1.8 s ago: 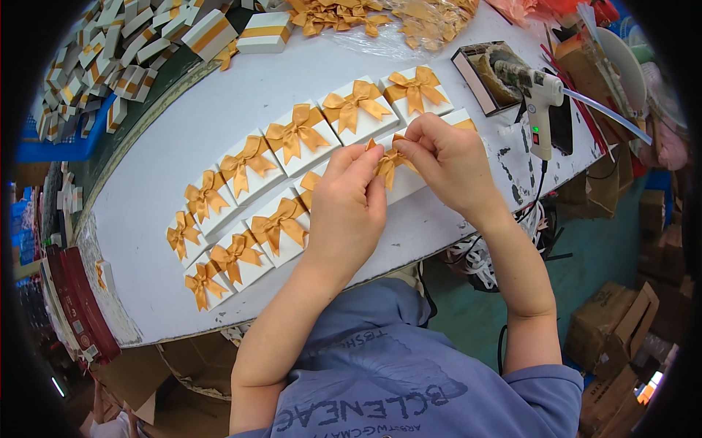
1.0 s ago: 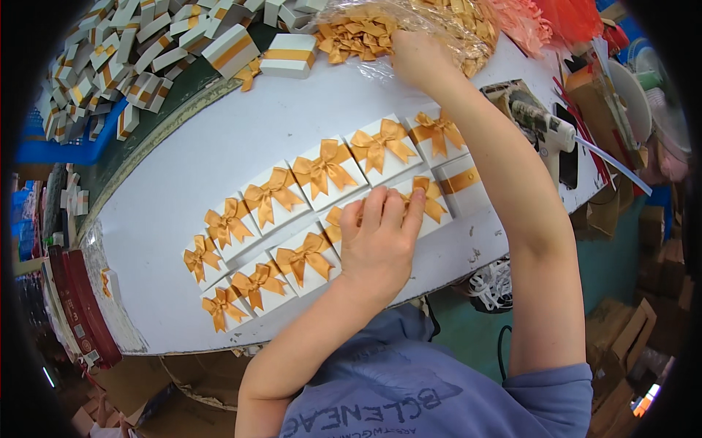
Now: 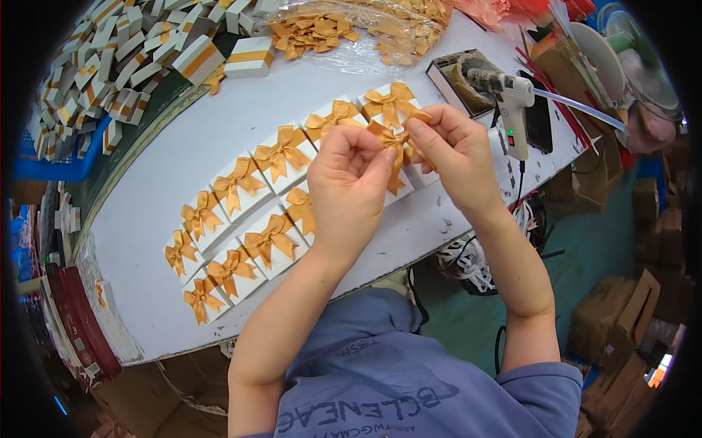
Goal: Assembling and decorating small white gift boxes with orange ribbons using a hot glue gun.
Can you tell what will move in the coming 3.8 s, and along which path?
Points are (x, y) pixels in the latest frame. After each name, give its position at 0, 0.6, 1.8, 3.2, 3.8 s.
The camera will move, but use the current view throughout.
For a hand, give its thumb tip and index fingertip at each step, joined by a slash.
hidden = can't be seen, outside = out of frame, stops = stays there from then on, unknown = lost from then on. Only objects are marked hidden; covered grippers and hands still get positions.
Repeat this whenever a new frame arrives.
orange ribbon bow: (396, 140) (427, 145) (419, 151) stops
white box with orange bow: (183, 254) (183, 254) (183, 254) (117, 308) (108, 310)
white box with orange bow: (240, 186) (240, 186) (240, 186) (264, 178) (262, 178)
left hand: (386, 146)/(381, 143) (418, 163)/(418, 141) (404, 254)/(401, 212) (117, 303)/(103, 307) (260, 217)/(218, 161)
right hand: (411, 122)/(408, 133) (431, 135)/(436, 136) (434, 187)/(441, 122) (228, 252)/(197, 200) (279, 173)/(270, 124)

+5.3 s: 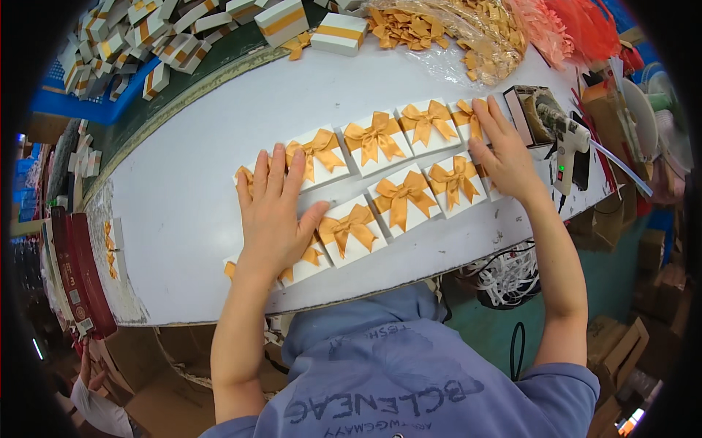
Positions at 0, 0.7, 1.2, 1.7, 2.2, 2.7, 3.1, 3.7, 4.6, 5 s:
white box with orange bow: (250, 181) (172, 321) hidden hidden hidden hidden hidden hidden hidden hidden
white box with orange bow: (316, 157) (188, 304) hidden hidden hidden hidden hidden hidden hidden hidden
white box with orange bow: (376, 142) (199, 282) hidden hidden hidden hidden hidden hidden hidden hidden
white box with orange bow: (429, 126) (212, 255) hidden hidden hidden hidden hidden hidden hidden hidden
white box with orange bow: (469, 118) (249, 222) hidden hidden hidden hidden hidden hidden hidden hidden
white box with orange bow: (304, 261) (212, 345) hidden hidden hidden hidden hidden hidden hidden hidden
white box with orange bow: (351, 231) (222, 319) hidden hidden hidden hidden hidden hidden hidden hidden
white box with orange bow: (404, 200) (252, 292) hidden hidden hidden hidden hidden hidden hidden hidden
white box with orange bow: (455, 183) (275, 270) hidden hidden hidden hidden hidden hidden hidden hidden
white box lid with orange stripe: hidden hidden hidden hidden hidden hidden hidden (233, 156) (224, 236) (221, 243)
white box lid with orange stripe: hidden hidden hidden hidden hidden hidden hidden (280, 194) (340, 152) (272, 176)
left hand: (315, 203)/(296, 154) (174, 320)/(160, 300) (167, 212)/(158, 193) (185, 51)/(168, 56) (213, 70)/(207, 55) (156, 65)/(157, 65) (201, 53)/(202, 58) (221, 154)/(220, 134) (188, 251)/(195, 235) (226, 257)/(179, 239)
right hand: (477, 143)/(480, 107) (278, 247)/(267, 207) (272, 165)/(238, 128) outside (263, 22)/(261, 6) (256, 65)/(245, 42) (244, 17)/outside (269, 115)/(253, 82) (353, 162)/(354, 154) (300, 170)/(287, 159)

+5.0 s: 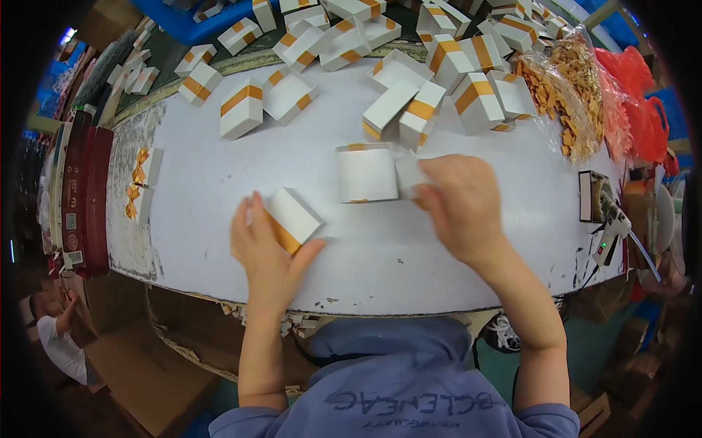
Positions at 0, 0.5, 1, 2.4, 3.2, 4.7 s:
white box lid with orange stripe: (292, 220) (292, 258) hidden (317, 267) (325, 267) (324, 270)
white box lid with orange stripe: (367, 173) (354, 171) (354, 237) (383, 253) stops
white box lid with orange stripe: (411, 175) (481, 185) (470, 185) (434, 243) (422, 243) (436, 250)
white box lid with orange stripe: (241, 108) (241, 108) (241, 108) (238, 262) (257, 272) (269, 276)
white box lid with orange stripe: (389, 109) (389, 109) (389, 109) (469, 157) (486, 246) (486, 246)
white box lid with orange stripe: (288, 95) (288, 95) (288, 95) (288, 95) (288, 95) (307, 120)
white box lid with orange stripe: (421, 114) (421, 114) (421, 114) (421, 114) (421, 114) (456, 95)
left hand: (301, 238)/(252, 201) (316, 287)/(289, 228) (350, 276)/(315, 209) (261, 292)/(231, 230) (360, 303)/(327, 228) (303, 142)/(285, 110)
right hand: (437, 180)/(437, 166) (392, 192)/(396, 177) (452, 196)/(457, 176) (483, 162)/(486, 136) (423, 276)/(430, 208) (451, 106)/(452, 74)

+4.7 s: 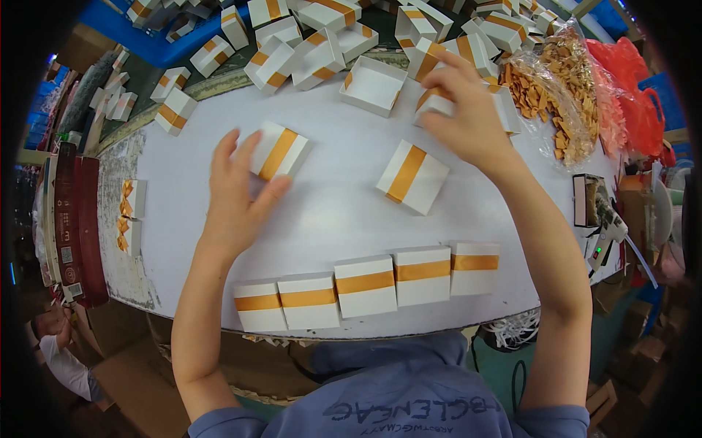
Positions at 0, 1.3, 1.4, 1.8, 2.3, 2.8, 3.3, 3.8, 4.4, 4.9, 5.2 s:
white box lid with orange stripe: (279, 152) (306, 200) (307, 199) (279, 196) (279, 196) (279, 196) (279, 196) (198, 199) (214, 204) (225, 208) (232, 210)
white box lid with orange stripe: (412, 176) (343, 183) (343, 183) (319, 187) (319, 178) (265, 169) (253, 172) (259, 165) (263, 188) (286, 194) (285, 197)
white box lid with orange stripe: (438, 106) (475, 195) (453, 187) (424, 185) (414, 188) (361, 172) (352, 175) (346, 169) stops
white box lid with orange stripe: hidden (492, 113) (492, 113) (493, 112) (493, 187) (450, 192) (450, 192) (441, 187) (404, 179) stops
white box lid with orange stripe: hidden (487, 141) (487, 141) (487, 141) (487, 141) (486, 132) (513, 182) (499, 179) (480, 177) (461, 176) (461, 176)
white box lid with orange stripe: hidden (435, 66) (435, 66) (435, 66) (435, 66) (435, 66) (435, 66) (435, 66) (435, 66) (444, 76) (523, 243)
left hand: (279, 172)/(258, 138) (329, 223)/(317, 154) (329, 227)/(319, 154) (410, 228)/(399, 153) (392, 219)/(409, 164) (342, 208)/(365, 142) (341, 225)/(354, 142) (281, 190)/(246, 136) (267, 229)/(254, 159) (290, 240)/(266, 159) (271, 327)/(218, 241)
right hand: (433, 120)/(433, 84) (472, 218)/(479, 173) (452, 207)/(461, 164) (493, 145)/(504, 129) (511, 173)/(510, 175) (482, 156)/(487, 135) (514, 152)/(529, 136) (460, 211)/(467, 150) (476, 206)/(483, 143) (461, 99)/(463, 62) (544, 237)/(541, 228)

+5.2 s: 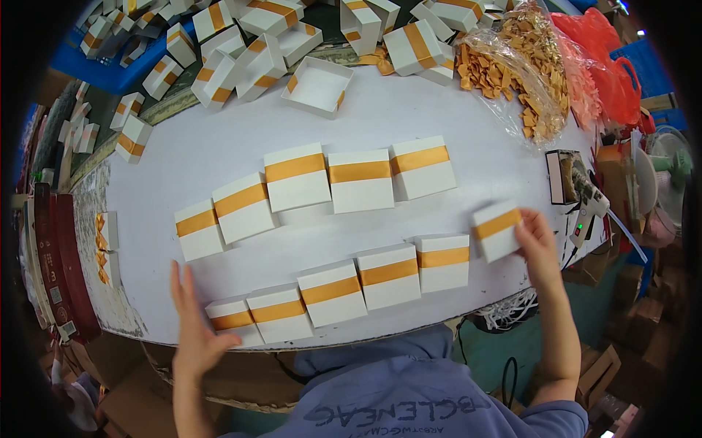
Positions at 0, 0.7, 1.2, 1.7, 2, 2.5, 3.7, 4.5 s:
plastic bag of orange bows: (518, 70) (518, 70) (518, 70) (518, 70) (518, 70) (518, 70) (528, 86) (494, 57)
white box lid with orange stripe: (234, 323) (241, 327) (241, 327) (245, 327) (254, 322) (299, 314) stops
white box lid with orange stripe: (443, 263) (443, 263) (443, 263) (443, 263) (449, 259) (481, 236) stops
white box lid with orange stripe: (199, 230) (199, 230) (209, 226) (227, 262) (227, 265) (277, 253) stops
white box lid with orange stripe: (296, 177) (298, 181) (324, 232) stops
white box lid with orange stripe: (497, 230) (527, 224) stops
white box lid with orange stripe: (414, 48) (392, 74) (460, 166) (470, 194) (486, 194) hidden hidden (519, 179)
left hand: (249, 342)/(189, 264) (304, 240)/(292, 165) (237, 243)/(213, 186) (231, 284)/(213, 233) (248, 304)/(220, 260) (241, 275)/(208, 226) (505, 45)/(523, 43) outside
right hand: (519, 221)/(516, 212) (408, 97)/(413, 79) (461, 147)/(460, 128) (464, 195)/(459, 159) (453, 250)/(464, 205) (486, 148)/(497, 117) (543, 51)/(582, 75) (468, 11)/(477, 13)

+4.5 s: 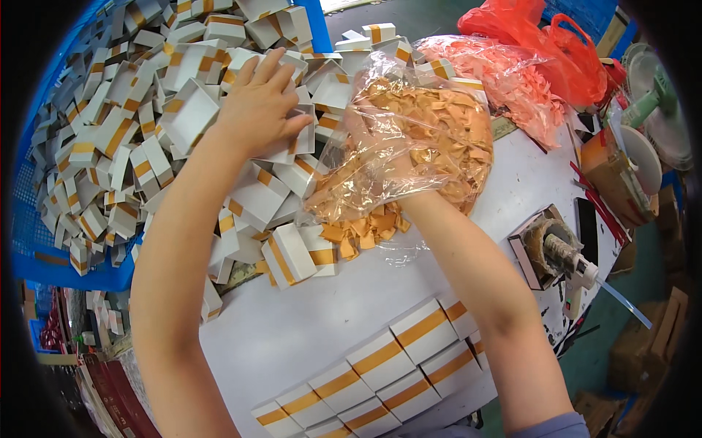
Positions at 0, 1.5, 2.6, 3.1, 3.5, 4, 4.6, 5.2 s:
hot glue gun: (575, 267) (573, 230) (370, 408) (343, 411) (377, 398) (406, 400) (467, 369) (508, 324)
plastic bag of orange bows: (406, 153) (393, 187) stops
left hand: (302, 116)/(285, 99) (343, 397)/(339, 366) (294, 418)/(248, 395) (302, 417)/(253, 396) (300, 432)/(260, 418) outside/(327, 423) (394, 437)/(371, 411) (436, 407)/(423, 378)
right hand: (351, 117)/(370, 97) (556, 266)/(565, 251) outside/(350, 426) outside/(340, 433) outside/(358, 426) outside/(384, 418) (438, 417)/(428, 391) (487, 367)/(482, 350)

